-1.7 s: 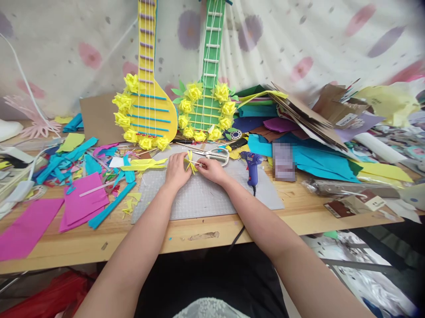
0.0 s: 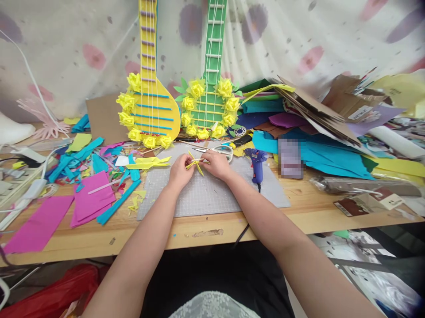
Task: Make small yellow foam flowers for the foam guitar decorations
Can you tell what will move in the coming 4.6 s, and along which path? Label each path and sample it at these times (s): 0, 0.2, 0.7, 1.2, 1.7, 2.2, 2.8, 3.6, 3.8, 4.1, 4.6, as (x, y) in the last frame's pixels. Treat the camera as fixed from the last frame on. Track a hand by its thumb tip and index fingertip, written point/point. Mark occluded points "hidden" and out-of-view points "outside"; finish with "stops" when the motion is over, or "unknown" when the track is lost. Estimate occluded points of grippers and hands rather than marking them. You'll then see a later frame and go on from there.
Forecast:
small yellow foam flower: (196, 163) (196, 164) (197, 165) (196, 163) (188, 157) (190, 157) (194, 161) (198, 159) stops
white-handled scissors: (214, 150) (214, 150) (214, 150) (214, 150) (213, 151) (207, 144) stops
left hand: (194, 165)/(192, 162) (195, 165)/(194, 163) (195, 166)/(195, 166) (189, 164)/(189, 164) (181, 160)/(181, 160) (184, 162)/(184, 162) (190, 163)/(188, 161) (197, 169)/(200, 163) stops
right hand: (200, 163)/(200, 162) (199, 163)/(199, 162) (202, 164)/(200, 164) (208, 163)/(204, 164) (221, 156)/(220, 151) (214, 147)/(214, 145) (200, 166)/(204, 167) (199, 162)/(201, 163) (201, 159)/(202, 161) (202, 159)/(198, 158) (200, 164)/(198, 161)

